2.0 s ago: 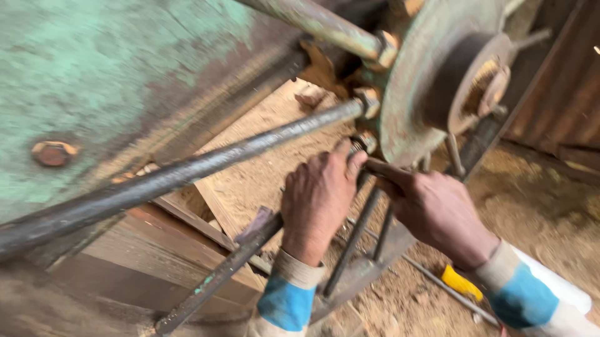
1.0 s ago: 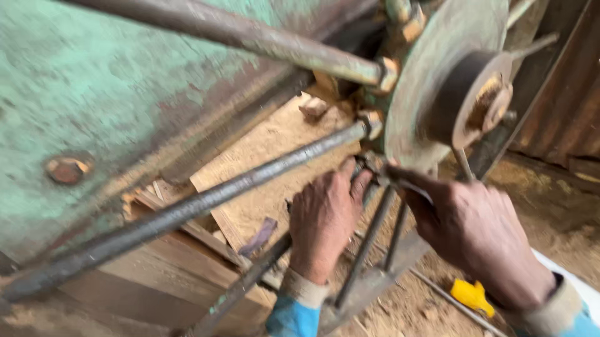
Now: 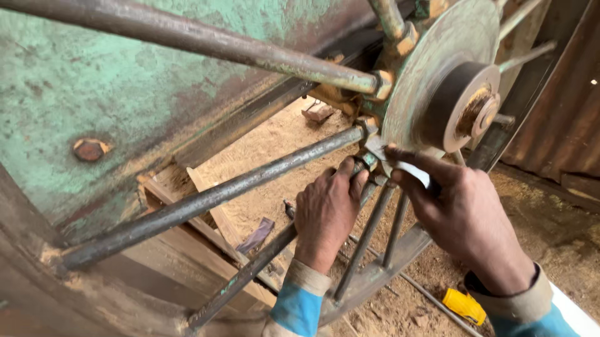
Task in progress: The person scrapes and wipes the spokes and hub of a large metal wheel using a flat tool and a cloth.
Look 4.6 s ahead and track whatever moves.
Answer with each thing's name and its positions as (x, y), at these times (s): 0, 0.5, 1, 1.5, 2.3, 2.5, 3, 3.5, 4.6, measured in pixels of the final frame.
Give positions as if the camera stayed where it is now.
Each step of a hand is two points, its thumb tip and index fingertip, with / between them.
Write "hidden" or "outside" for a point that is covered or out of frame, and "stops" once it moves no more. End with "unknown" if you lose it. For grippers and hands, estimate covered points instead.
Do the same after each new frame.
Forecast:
flat metal scraper strip: (409, 170) (409, 172) (407, 168) (406, 155) (417, 155) (412, 162) (406, 154) (394, 148) (403, 151)
large spoked metal wheel: (448, 101) (445, 108) (450, 109) (433, 101) (448, 104) (448, 106) (449, 93) (452, 89) (444, 99)
left hand: (358, 175)/(348, 166) (368, 156)/(333, 151) (372, 157)/(335, 146) (352, 155)/(325, 158) (364, 151)/(339, 127) (358, 147)/(357, 132) (358, 153)/(357, 139) (362, 159)/(361, 149) (351, 132)/(336, 117)
right hand: (398, 177)/(390, 152) (394, 171)/(385, 145) (395, 171)/(387, 149) (397, 166)/(392, 145) (409, 164)/(406, 143) (402, 171)/(400, 151) (407, 166)/(394, 141) (391, 160)/(386, 138) (391, 148)/(388, 126)

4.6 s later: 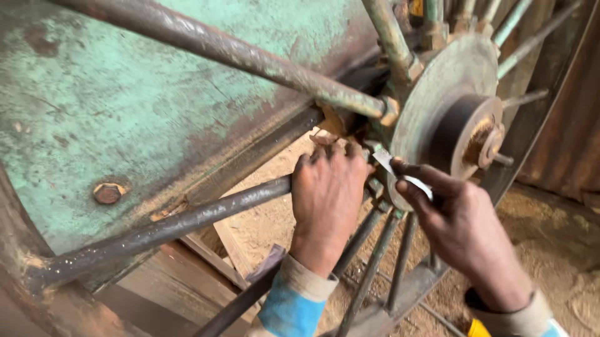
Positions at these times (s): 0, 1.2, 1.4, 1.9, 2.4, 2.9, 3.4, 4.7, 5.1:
flat metal scraper strip: (409, 180) (432, 198) (419, 237) (425, 274) (455, 306) (445, 271) (410, 213) (411, 183) (425, 181)
large spoked metal wheel: (450, 129) (458, 137) (462, 143) (440, 134) stops
left hand: (358, 159)/(345, 143) (380, 189)/(367, 167) (391, 201)/(384, 194) (359, 194)/(350, 179) (357, 226)/(358, 233) (364, 232)/(370, 233) (315, 229)/(308, 218) (310, 196)/(308, 180) (314, 196)/(311, 179)
right hand: (397, 177)/(395, 155) (427, 213)/(418, 173) (410, 247)/(407, 202) (449, 293)/(427, 247) outside/(499, 286) (432, 257)/(420, 222) (373, 173)/(383, 178) (350, 149)/(351, 153) (358, 140)/(361, 141)

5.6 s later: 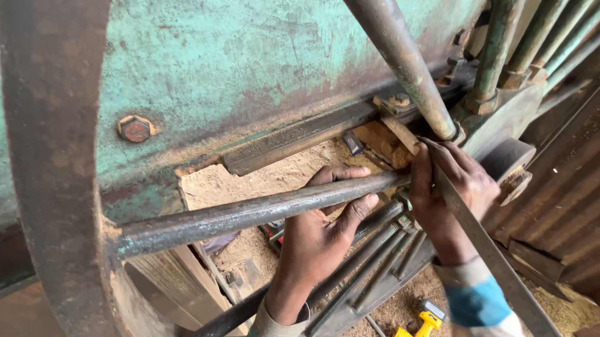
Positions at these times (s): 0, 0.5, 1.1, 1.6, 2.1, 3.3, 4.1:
flat metal scraper strip: (466, 220) (463, 201) (448, 210) (444, 212) (349, 207) (425, 163) (430, 201)
left hand: (372, 205)/(368, 187) (372, 203)/(370, 187) (365, 198)/(359, 176) (360, 183)/(361, 185) (347, 176)/(349, 188) (370, 183)/(381, 185) (376, 181)/(382, 168)
right hand: (427, 150)/(429, 148) (427, 141)/(430, 148) (407, 140)/(410, 150) (400, 144)/(404, 163) (381, 182)/(384, 162) (418, 161)/(423, 141) (393, 140)/(390, 127)

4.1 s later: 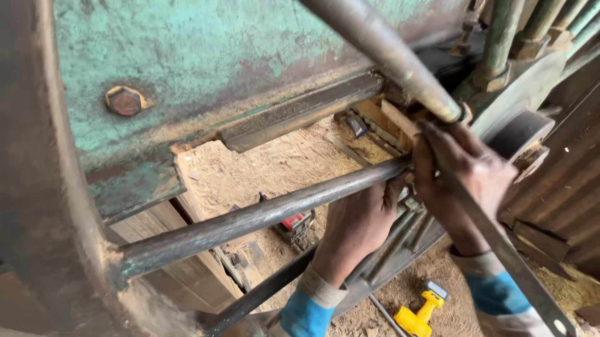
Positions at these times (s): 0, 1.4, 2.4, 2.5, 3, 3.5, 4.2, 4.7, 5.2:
flat metal scraper strip: (473, 211) (516, 200) (469, 225) (460, 218) (449, 236) (421, 187) (410, 193) (406, 184) (411, 170)
left hand: (403, 182)/(409, 167) (408, 114)/(420, 111) (402, 115)/(406, 116) (405, 114)/(406, 113) (406, 122)/(407, 118) (377, 108)/(384, 110) (358, 101)/(365, 101) (349, 94)/(352, 99) (350, 97)/(354, 102)
right hand: (429, 139)/(426, 123) (502, 176)/(488, 161) (480, 233)/(469, 207) (471, 231)/(459, 204) (449, 239)/(443, 219) (426, 200)/(416, 178) (408, 193)/(398, 164) (396, 178)/(386, 146) (397, 169)/(387, 138)

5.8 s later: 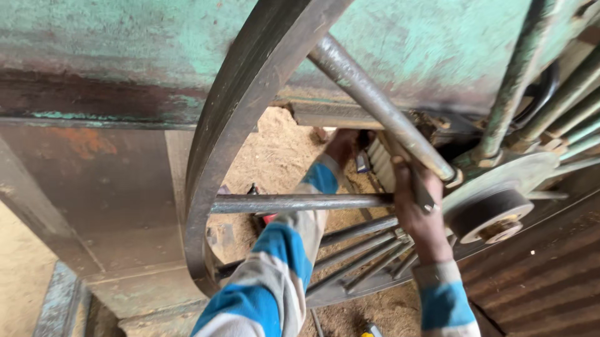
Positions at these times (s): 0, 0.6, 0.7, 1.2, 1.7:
flat metal scraper strip: (409, 168) (393, 202) (366, 163) (378, 123) (342, 179)
left hand: (367, 112)/(370, 117) (357, 157)/(372, 168) (335, 134)/(345, 139) (365, 126)/(365, 114) (380, 143)/(383, 126)
right hand: (400, 163)/(397, 146) (381, 229)/(393, 194) (402, 233)/(415, 197) (412, 196)/(411, 188) (406, 187)/(398, 179)

